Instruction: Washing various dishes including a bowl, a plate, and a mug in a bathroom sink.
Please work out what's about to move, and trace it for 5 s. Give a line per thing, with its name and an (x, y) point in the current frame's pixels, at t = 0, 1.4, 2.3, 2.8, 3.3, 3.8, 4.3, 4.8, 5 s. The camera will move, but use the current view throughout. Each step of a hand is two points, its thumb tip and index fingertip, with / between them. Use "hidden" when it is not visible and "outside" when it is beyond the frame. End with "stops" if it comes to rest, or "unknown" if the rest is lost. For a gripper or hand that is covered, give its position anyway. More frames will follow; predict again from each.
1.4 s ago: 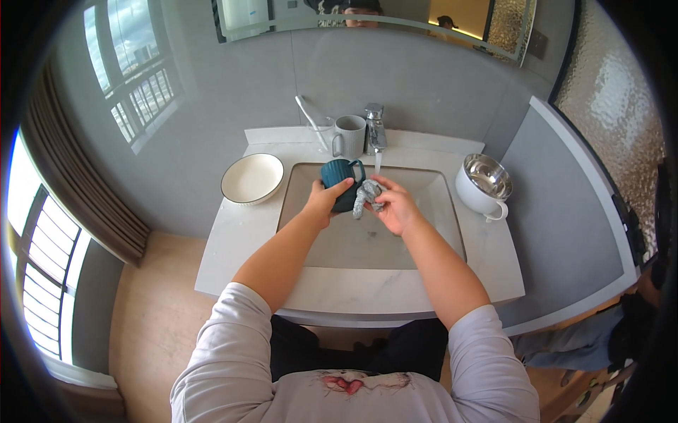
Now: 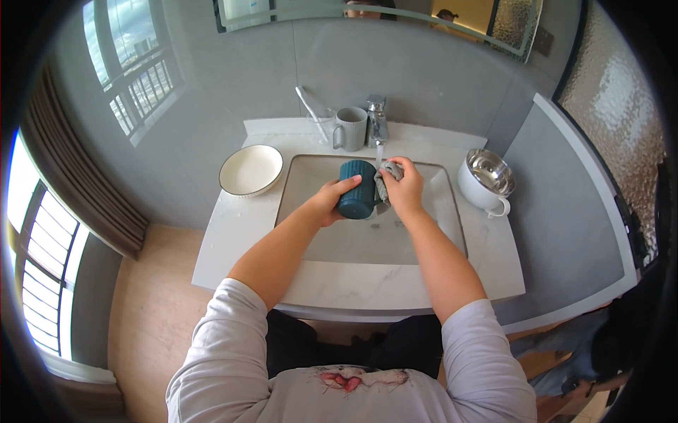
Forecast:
teal ribbed mug: (357, 189) (362, 185) (362, 193) (368, 187) (367, 176) (365, 184) (366, 189) (356, 188) (360, 187)
left hand: (357, 178)/(358, 182) (369, 208)/(357, 169) (367, 188)/(352, 180) (352, 170)/(355, 179) (369, 197)/(349, 159) (356, 173)/(350, 171) (355, 175)/(351, 183) (339, 168)/(351, 184) (345, 166)/(358, 177)
right hand: (383, 171)/(391, 159) (380, 182)/(380, 167) (366, 203)/(363, 194) (379, 168)/(372, 177) (380, 164)/(375, 172) (371, 174)/(370, 178) (368, 184)/(371, 189) (359, 191)/(362, 193) (367, 178)/(369, 189)

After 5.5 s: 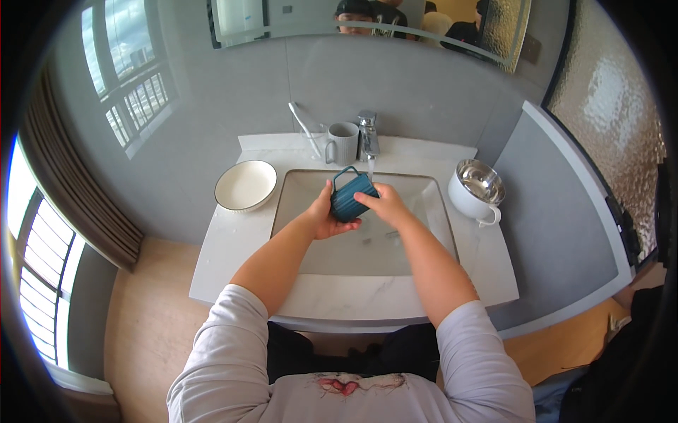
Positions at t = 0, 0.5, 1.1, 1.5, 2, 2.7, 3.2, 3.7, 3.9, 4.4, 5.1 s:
teal ribbed mug: (353, 198) (356, 191) (363, 198) (361, 209) (369, 212) (342, 201) (346, 195) (355, 199) (398, 197) (410, 148) (409, 146)
grey dishcloth: hidden (384, 189) (376, 218) (376, 205) (384, 229) (357, 218) (369, 199) (376, 231) (381, 227) (358, 240) (327, 241)
left hand: (338, 186)/(357, 205) (359, 202)/(338, 171) (371, 213)/(357, 175) (372, 225)/(355, 188) (372, 233)/(367, 191) (350, 217)/(333, 186) (337, 175)/(337, 184) (343, 195)/(351, 201) (366, 241)/(378, 221) (356, 244)/(349, 237) (333, 230)/(336, 226)
right hand: (356, 196)/(356, 192) (387, 175)/(388, 180) (375, 175)/(370, 180) (375, 178)/(365, 182) (373, 182)/(362, 179) (356, 202)/(352, 193) (366, 217)/(373, 198) (370, 209)/(384, 202) (396, 206)/(400, 198) (417, 146)/(419, 158) (371, 230)/(368, 222)

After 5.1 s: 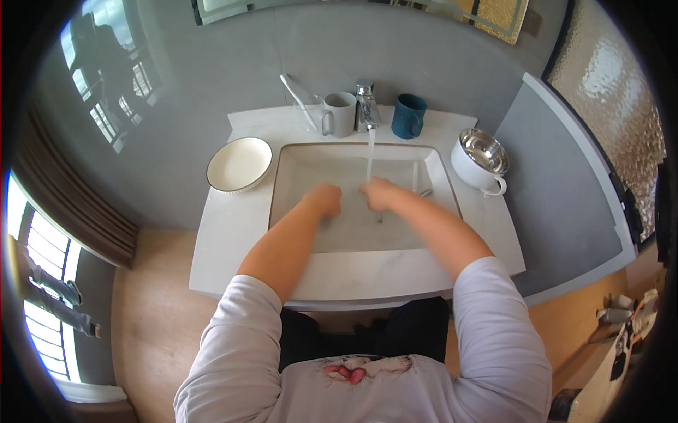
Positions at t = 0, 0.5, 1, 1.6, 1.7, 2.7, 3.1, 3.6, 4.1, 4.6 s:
grey dishcloth: (326, 219) (326, 221) (328, 225) (353, 200) stops
white toothbrush: (415, 177) (415, 177) (389, 174) (353, 171) (353, 172) (377, 188) (379, 190) (368, 159) (358, 153) (350, 148)
left hand: (331, 207)/(334, 203) (334, 215)/(336, 211) (345, 218)/(340, 213) (347, 161)/(346, 158) (346, 163)/(345, 159) (364, 151)/(365, 149) (366, 151)/(369, 153) (347, 142)/(339, 143) (340, 152)/(336, 149) (339, 145)/(326, 135)
right hand: (371, 204)/(367, 196) (376, 213)/(370, 203) (411, 202)/(407, 201) (356, 175)/(359, 182) (354, 177)/(358, 186) (367, 170)/(363, 177) (369, 170)/(366, 178) (381, 164)/(378, 166) (384, 150)/(381, 145) (379, 156)/(373, 149)

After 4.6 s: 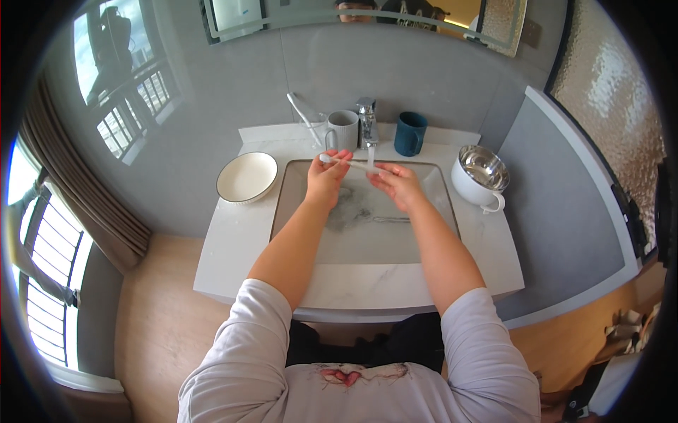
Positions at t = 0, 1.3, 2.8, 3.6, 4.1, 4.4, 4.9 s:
white toothbrush: (353, 164) (387, 170) (414, 123) stops
grey toothbrush: (389, 219) (389, 219) (364, 196) (367, 187) (402, 166) stops
left hand: (342, 161)/(331, 151) (370, 195)/(368, 193) (364, 186)/(367, 188) (358, 170)/(354, 163) (368, 180)/(369, 172) (371, 181)/(375, 174) (369, 176)/(374, 179)
right hand: (381, 172)/(376, 165) (387, 161)/(388, 164) (369, 209)/(363, 198) (370, 185)/(368, 193) (413, 158)/(412, 161) (407, 160)/(406, 162) (407, 162)/(405, 163)

